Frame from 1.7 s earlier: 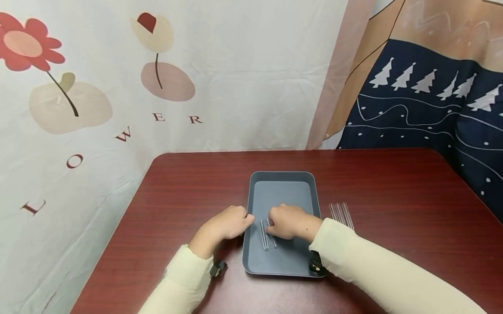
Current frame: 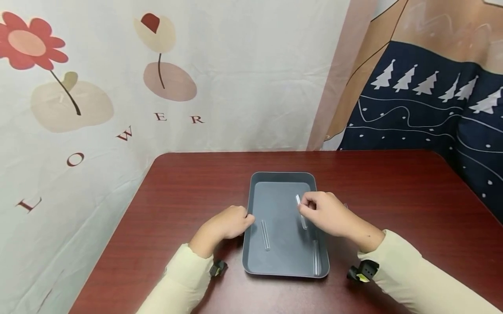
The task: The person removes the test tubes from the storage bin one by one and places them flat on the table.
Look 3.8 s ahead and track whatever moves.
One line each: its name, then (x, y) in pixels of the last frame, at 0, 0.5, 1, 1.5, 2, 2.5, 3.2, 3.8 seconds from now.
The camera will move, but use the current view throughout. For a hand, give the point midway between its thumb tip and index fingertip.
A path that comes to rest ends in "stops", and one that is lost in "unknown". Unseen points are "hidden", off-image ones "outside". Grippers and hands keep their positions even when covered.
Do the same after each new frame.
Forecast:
clear glass test tube: (302, 212) (317, 207) (339, 209) (351, 212) (356, 216) stops
right hand: (296, 211) (311, 207) (335, 207) (347, 210) (351, 215) (350, 217) stops

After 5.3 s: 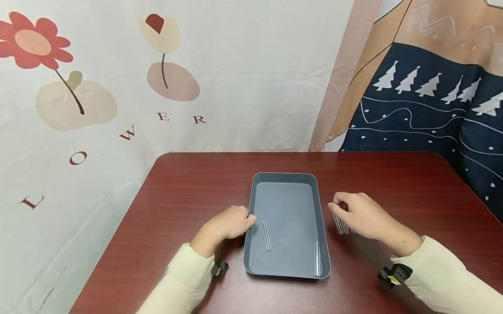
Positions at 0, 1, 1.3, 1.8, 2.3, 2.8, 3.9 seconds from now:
right hand: (327, 211) (289, 213) (277, 216) (266, 221) (260, 224) (260, 232) (265, 227)

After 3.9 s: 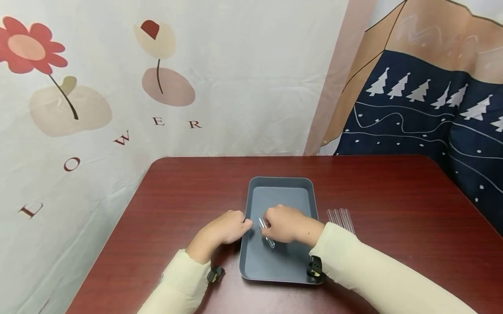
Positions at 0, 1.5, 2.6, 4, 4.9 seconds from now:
clear glass test tube: (266, 233) (324, 213) (355, 218) (357, 222) (357, 222)
right hand: (262, 232) (319, 212) (349, 217) (351, 222) (351, 222)

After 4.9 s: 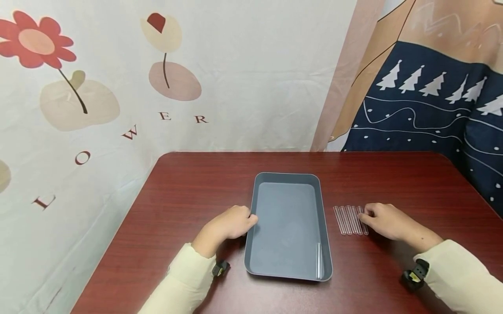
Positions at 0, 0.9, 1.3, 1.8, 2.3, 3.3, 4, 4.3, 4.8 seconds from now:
right hand: (358, 220) (342, 218) (330, 225) (315, 236) (313, 246) (311, 255) stops

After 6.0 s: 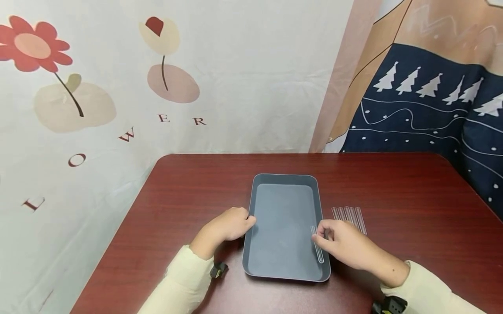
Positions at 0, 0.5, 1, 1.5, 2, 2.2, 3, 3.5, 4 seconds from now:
clear glass test tube: (317, 244) (323, 237) (335, 230) (347, 228) (362, 225) (367, 224) stops
right hand: (310, 242) (316, 233) (329, 226) (343, 224) (357, 220) (360, 220) stops

